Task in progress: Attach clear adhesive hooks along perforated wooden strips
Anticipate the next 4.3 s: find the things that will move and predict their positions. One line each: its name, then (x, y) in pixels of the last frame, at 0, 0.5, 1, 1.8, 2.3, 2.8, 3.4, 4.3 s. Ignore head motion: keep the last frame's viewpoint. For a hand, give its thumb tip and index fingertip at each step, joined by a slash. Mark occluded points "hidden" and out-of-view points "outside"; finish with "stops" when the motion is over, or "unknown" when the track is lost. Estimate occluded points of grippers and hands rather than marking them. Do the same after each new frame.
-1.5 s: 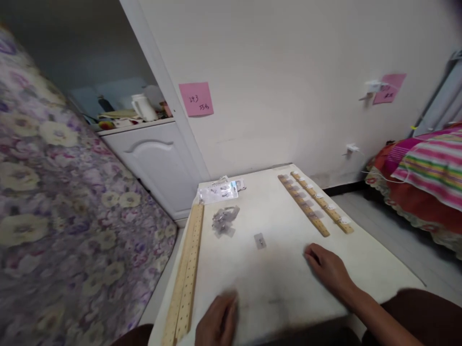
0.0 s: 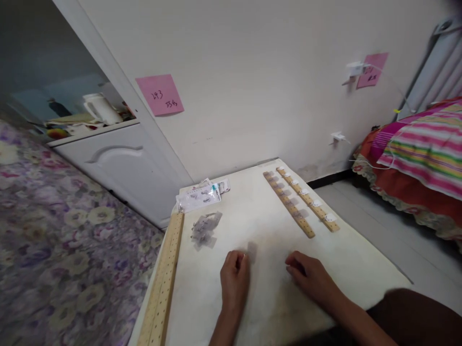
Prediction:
perforated wooden strip: (170, 276) (170, 276) (170, 276) (170, 276) (170, 276) (170, 276) (163, 291) (163, 296)
clear adhesive hook: (251, 252) (284, 256) (290, 259) (264, 256) (232, 241) (235, 244) stops
left hand: (245, 255)/(246, 264) (280, 259)/(280, 264) (284, 249)/(288, 255) (264, 254)/(263, 249) (225, 244)/(226, 235) (162, 342)/(161, 336) outside outside
right hand: (291, 269)/(289, 269) (290, 262)/(285, 250) (293, 253)/(294, 262) (292, 267)/(286, 258) (289, 270)/(286, 266) (290, 275)/(287, 269) (291, 277)/(287, 270) (294, 280)/(292, 270)

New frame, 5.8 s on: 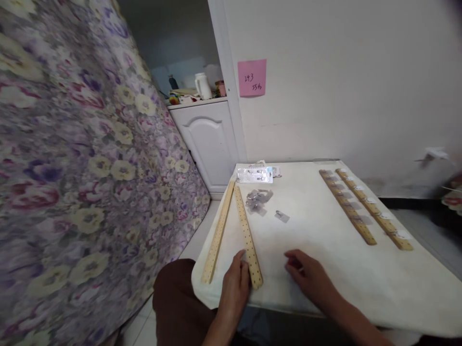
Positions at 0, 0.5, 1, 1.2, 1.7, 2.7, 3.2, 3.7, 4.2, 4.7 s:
perforated wooden strip: (246, 232) (245, 228) (274, 253) (282, 265) (288, 270) (281, 258) stops
clear adhesive hook: (282, 216) (282, 216) (282, 216) (282, 216) (282, 216) (281, 215) (261, 212) (248, 218) stops
right hand: (288, 265)/(285, 256) (250, 260)/(252, 240) (313, 309)/(296, 280) (329, 321)/(308, 291) (328, 324)/(311, 291) (282, 218)/(284, 213) (264, 213)/(263, 211) (251, 216)/(248, 215) stops

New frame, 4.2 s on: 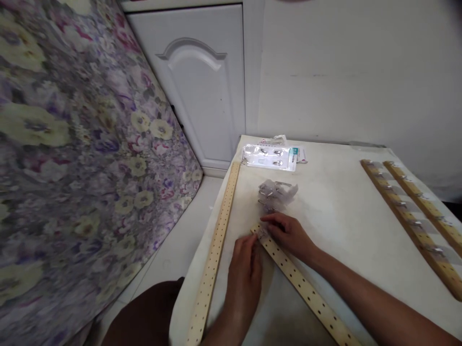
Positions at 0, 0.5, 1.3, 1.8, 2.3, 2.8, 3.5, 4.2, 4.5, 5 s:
perforated wooden strip: (303, 287) (303, 287) (303, 287) (303, 287) (303, 287) (303, 287) (301, 282) (280, 267) (273, 264) (277, 284)
clear adhesive hook: (261, 231) (262, 231) (262, 233) (262, 234) (262, 234) (261, 234) (242, 204) stops
left hand: (256, 253)/(260, 237) (257, 251)/(260, 237) (263, 267)/(268, 245) (263, 266)/(269, 245) (261, 267)/(268, 244) (265, 267)/(269, 247) (262, 273)/(269, 274) (259, 281)/(267, 280) (257, 280)/(265, 279) (256, 278)/(265, 279)
right hand: (270, 226)/(262, 220) (271, 226)/(263, 220) (272, 226)/(263, 220) (268, 227)/(263, 222) (265, 229)/(264, 221) (272, 227)/(267, 220) outside/(347, 327) (307, 325)/(312, 320) (292, 304)/(296, 298) (286, 290)/(291, 281)

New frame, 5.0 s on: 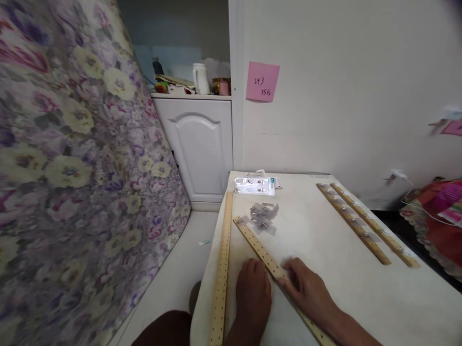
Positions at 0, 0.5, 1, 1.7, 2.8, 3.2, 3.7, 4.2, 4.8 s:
clear adhesive hook: hidden (272, 227) (288, 228) (299, 223) (300, 219) (293, 220) (254, 229) (250, 232) (250, 232)
tangled pair of clear adhesive hooks: hidden hidden (280, 231) (290, 227) (290, 222) stops
left hand: (261, 274)/(268, 274) (262, 269)/(269, 271) (263, 270)/(268, 272) (264, 269)/(268, 271) (263, 268)/(269, 270) (264, 268)/(269, 269) (257, 267)/(255, 249) (248, 261)/(248, 244) (246, 255)/(245, 240)
right hand: (284, 277)/(286, 271) (273, 232)/(275, 228) (296, 228)/(292, 228) (306, 223)/(304, 224) (305, 220)/(306, 220) (294, 220)/(297, 219) (257, 230)/(255, 226) (255, 230)/(251, 225) (254, 228)/(252, 225)

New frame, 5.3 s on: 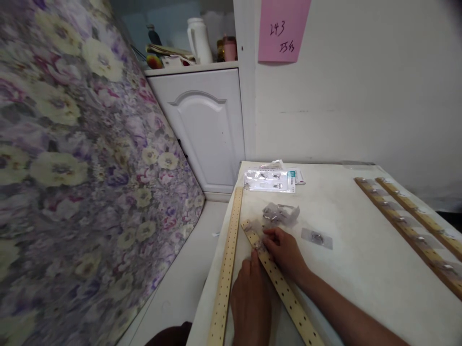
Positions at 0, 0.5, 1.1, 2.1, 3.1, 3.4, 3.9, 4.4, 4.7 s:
tangled pair of clear adhesive hooks: (317, 238) (317, 238) (317, 238) (317, 238) (318, 238) (317, 236) (318, 237) (320, 238) (301, 261)
left hand: (254, 275)/(255, 252) (254, 273)/(255, 252) (256, 275)/(254, 252) (255, 277)/(255, 253) (259, 277)/(257, 256) (263, 278)/(261, 258) (263, 281)/(261, 259) (270, 286)/(273, 269) (284, 291)/(286, 282)
right hand: (266, 239)/(264, 234) (265, 241)/(263, 234) (265, 240)/(263, 235) (263, 242)/(264, 234) (324, 243)/(323, 234) (325, 244)/(324, 232) (327, 247)/(327, 240) (329, 249)/(326, 243) (305, 275)/(310, 272)

